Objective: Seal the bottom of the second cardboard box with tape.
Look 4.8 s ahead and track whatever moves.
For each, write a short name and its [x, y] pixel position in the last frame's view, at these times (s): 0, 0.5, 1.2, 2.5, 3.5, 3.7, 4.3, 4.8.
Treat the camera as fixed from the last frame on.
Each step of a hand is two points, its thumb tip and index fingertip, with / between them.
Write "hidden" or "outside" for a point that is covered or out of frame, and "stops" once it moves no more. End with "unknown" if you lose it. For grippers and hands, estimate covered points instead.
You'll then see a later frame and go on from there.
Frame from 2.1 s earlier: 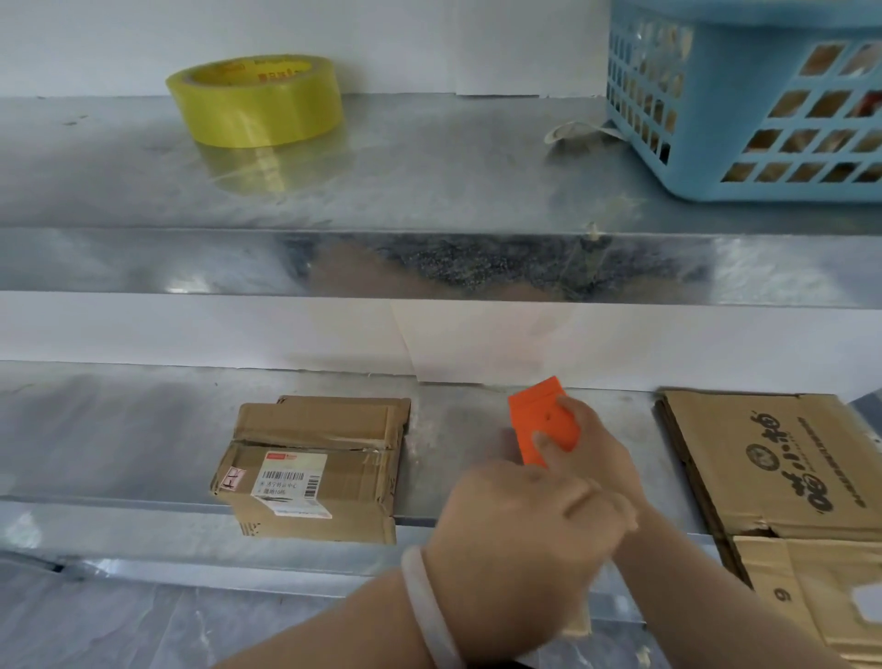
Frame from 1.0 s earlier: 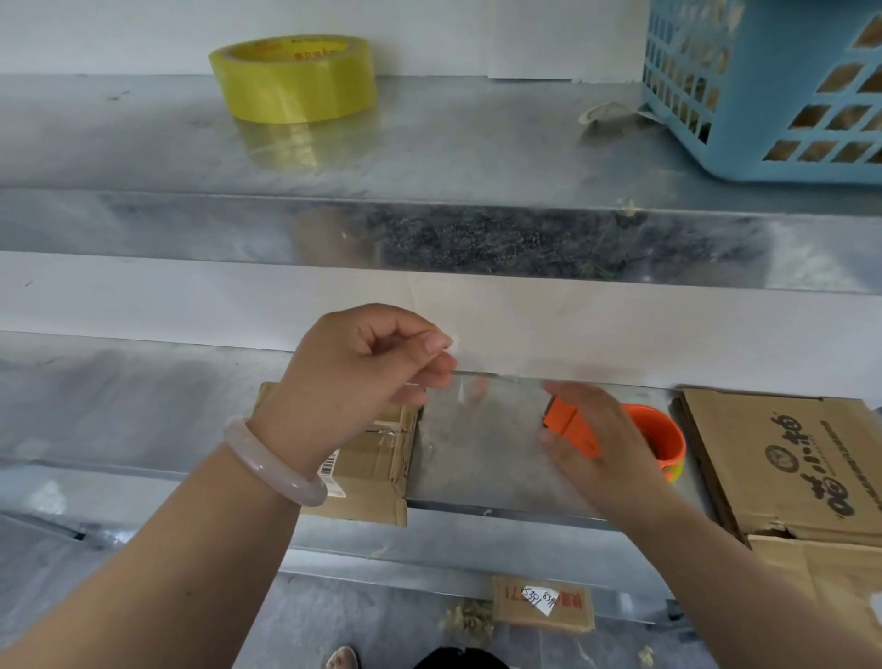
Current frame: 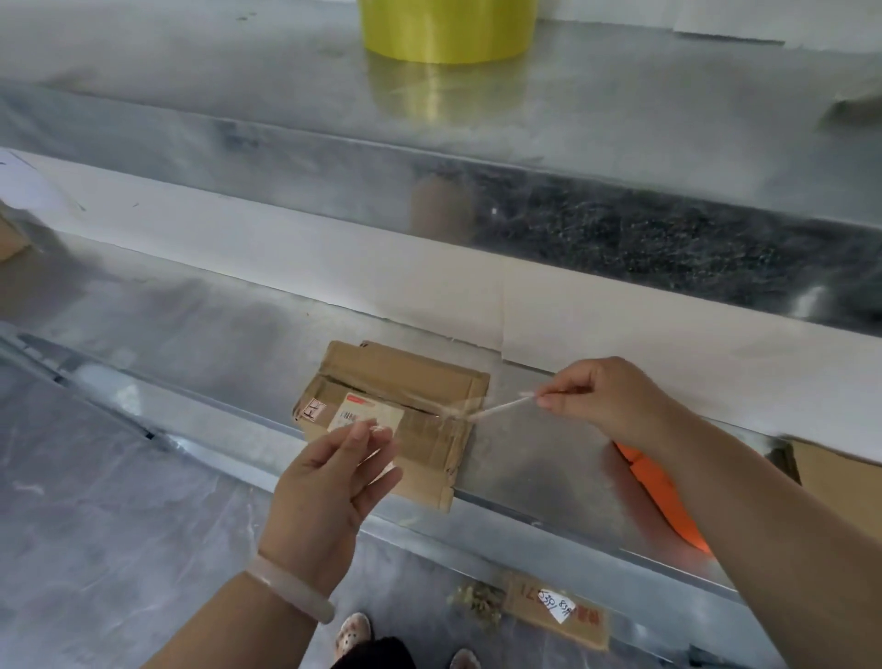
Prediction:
small cardboard box with barcode label: [394, 418] [394, 418] [376, 397] [396, 383] stops
strip of clear tape: [462, 415] [426, 422] [396, 425] [383, 426] [396, 444] [396, 445] [402, 449] [399, 441]
left hand: [364, 430]/[377, 425] [366, 459]/[374, 446] [327, 410]/[343, 411] [310, 382]/[306, 392] [304, 434]/[313, 434] [312, 442]/[319, 444] [345, 442]/[351, 449] [325, 439]/[322, 438]
right hand: [535, 402]/[533, 395] [487, 378]/[485, 382] [459, 418]/[459, 425] [463, 426]/[452, 432] [477, 423]/[482, 427] [469, 430]/[477, 434] [447, 438]/[459, 436] [466, 429]/[474, 425]

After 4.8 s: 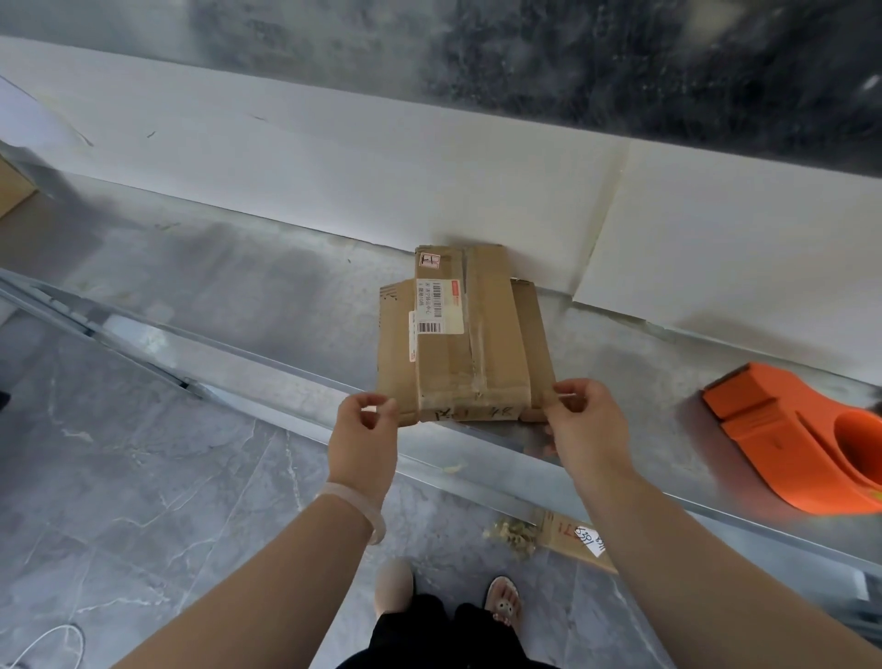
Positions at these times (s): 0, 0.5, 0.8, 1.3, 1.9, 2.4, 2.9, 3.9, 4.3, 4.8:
left hand: [391, 398]/[387, 396] [470, 395]/[472, 378] [447, 406]/[466, 376] [441, 406]/[451, 377] [436, 401]/[455, 379] [418, 400]/[408, 361] [438, 402]/[417, 364] [466, 402]/[412, 346] [441, 408]/[419, 349] [438, 402]/[428, 355]
right hand: [544, 387]/[554, 383] [491, 396]/[487, 381] [500, 403]/[487, 378] [512, 406]/[494, 378] [511, 402]/[495, 378] [510, 406]/[518, 367] [498, 401]/[497, 382] [484, 399]/[502, 378] [508, 406]/[500, 379] [524, 405]/[510, 379]

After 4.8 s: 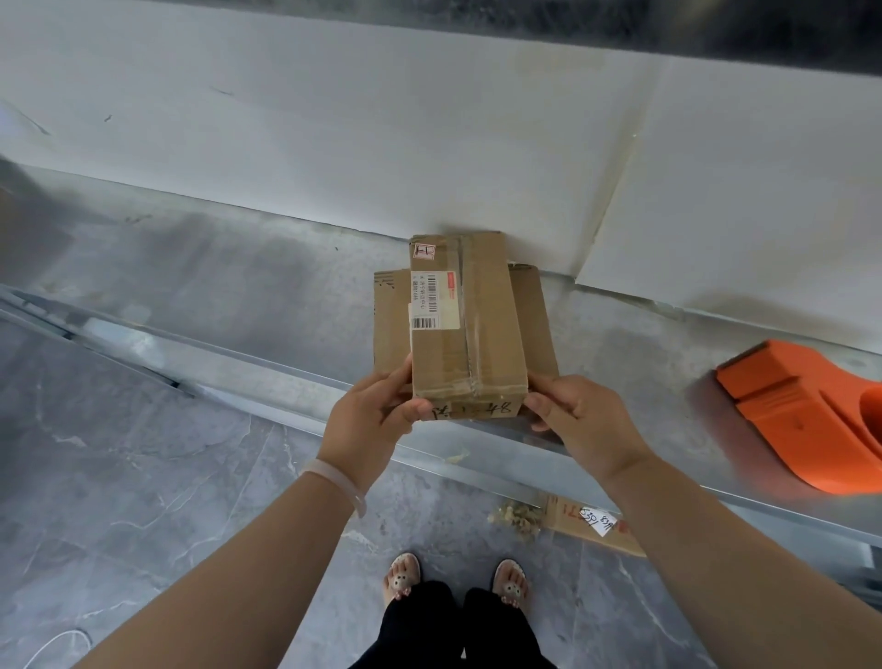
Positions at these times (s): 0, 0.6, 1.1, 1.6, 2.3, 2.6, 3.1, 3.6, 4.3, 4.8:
small cardboard box with barcode label: [466, 324] [467, 320] [467, 319] [468, 318] [466, 313] [468, 312] [463, 318] [463, 341] [504, 405] [491, 396]
strip of clear tape: [470, 393] [472, 388] [472, 386] [474, 388] [476, 375] [477, 374] hidden hidden hidden hidden
left hand: [439, 397]/[425, 348] [408, 413]/[419, 384] [406, 416]/[415, 377] [431, 396]/[409, 406] [467, 380]/[421, 389] [452, 377]/[408, 391] [481, 375]/[416, 311] [472, 428]/[425, 350] [433, 343]/[442, 309] [422, 382]/[408, 330]
right hand: [530, 395]/[514, 368] [529, 424]/[520, 395] [531, 414]/[521, 384] [518, 398]/[545, 408] [493, 381]/[542, 404] [507, 372]/[535, 397] [492, 380]/[508, 317] [531, 388]/[533, 348] [606, 395]/[627, 367] [581, 406]/[571, 356]

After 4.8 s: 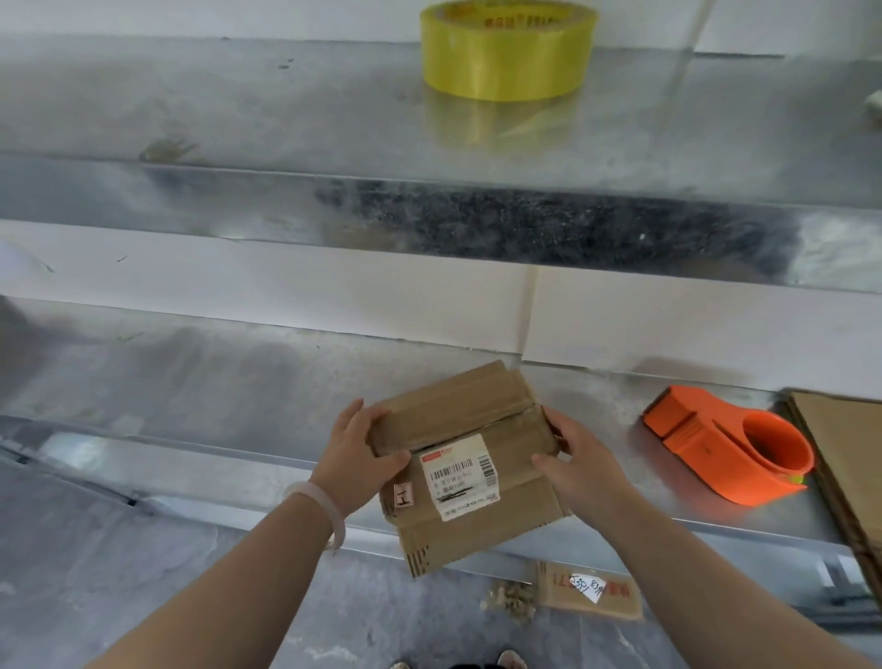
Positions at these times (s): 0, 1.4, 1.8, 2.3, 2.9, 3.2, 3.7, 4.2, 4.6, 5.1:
orange tape dispenser: [730, 446] [730, 446] [730, 446] [715, 441] [710, 434] [712, 426] [692, 422] [662, 414] [661, 452] [641, 471]
small cardboard box with barcode label: [466, 459] [469, 402] [479, 399] stops
left hand: [406, 453]/[390, 410] [447, 445]/[448, 398] [511, 451]/[511, 416] [522, 449]/[526, 424] [536, 443]/[547, 430] [546, 437]/[557, 421] [708, 498]/[676, 378] [681, 541]/[646, 348] [602, 398]/[609, 398] [593, 424]/[601, 407]
right hand: [539, 456]/[525, 415] [588, 454]/[597, 408] [716, 463]/[760, 427] [721, 461]/[739, 454] [709, 462]/[739, 453] [711, 453]/[729, 450] [735, 456]/[651, 423] [726, 447]/[635, 425] [738, 500]/[654, 479] [689, 495]/[627, 478]

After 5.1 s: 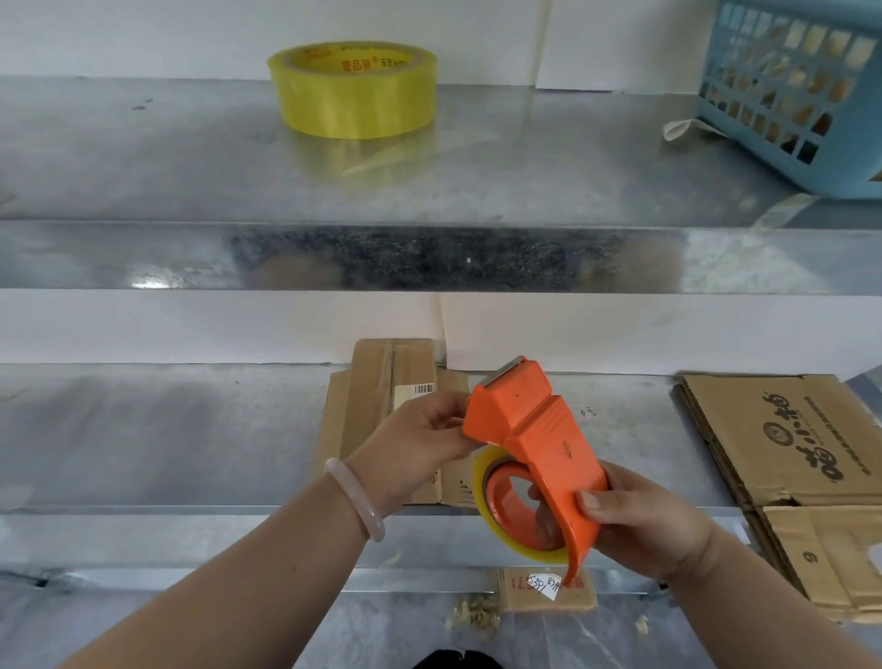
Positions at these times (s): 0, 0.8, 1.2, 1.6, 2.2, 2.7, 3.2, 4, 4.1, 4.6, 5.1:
orange tape dispenser: [535, 469] [525, 486] [531, 497] [546, 488] [546, 494] [540, 493] [528, 493] [529, 466] [530, 466] [533, 442] [542, 437]
strip of clear tape: hidden hidden hidden [456, 414] [436, 394] [438, 389] [439, 382] [512, 414] [513, 413] [508, 381] [510, 379]
left hand: [494, 430]/[501, 413] [467, 422]/[476, 443] [467, 411]/[467, 444] [435, 380]/[444, 396] [391, 350]/[407, 363] [401, 340]/[417, 357] [401, 336]/[418, 347] [536, 447]/[534, 442] [537, 444]/[533, 440] [521, 390]/[523, 383] [531, 396]/[535, 392]
right hand: [564, 486]/[519, 477] [552, 536]/[515, 496] [558, 549]/[529, 514] [575, 538]/[545, 506] [570, 545]/[552, 511] [553, 538]/[547, 508] [530, 534]/[535, 504] [511, 465]/[527, 485] [512, 465]/[526, 484] [511, 445]/[540, 435] [521, 430]/[536, 379]

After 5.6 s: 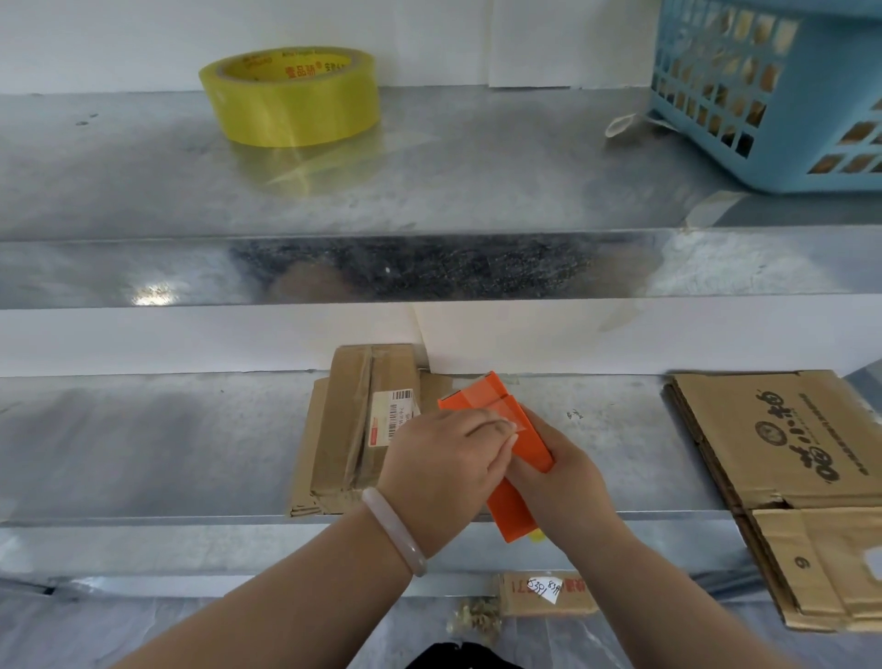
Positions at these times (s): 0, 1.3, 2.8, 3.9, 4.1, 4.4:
orange tape dispenser: [510, 452] [607, 431] [600, 431] stops
strip of clear tape: [488, 400] [449, 362] [352, 461] [357, 490] stops
left hand: [511, 429]/[507, 430] [420, 339]/[438, 343] [302, 446]/[308, 449] [302, 470]/[303, 478] [304, 474]/[300, 483] [313, 477]/[311, 485]
right hand: [502, 438]/[508, 400] [590, 446]/[593, 385] [402, 458]/[396, 477] [413, 472]/[407, 477] stops

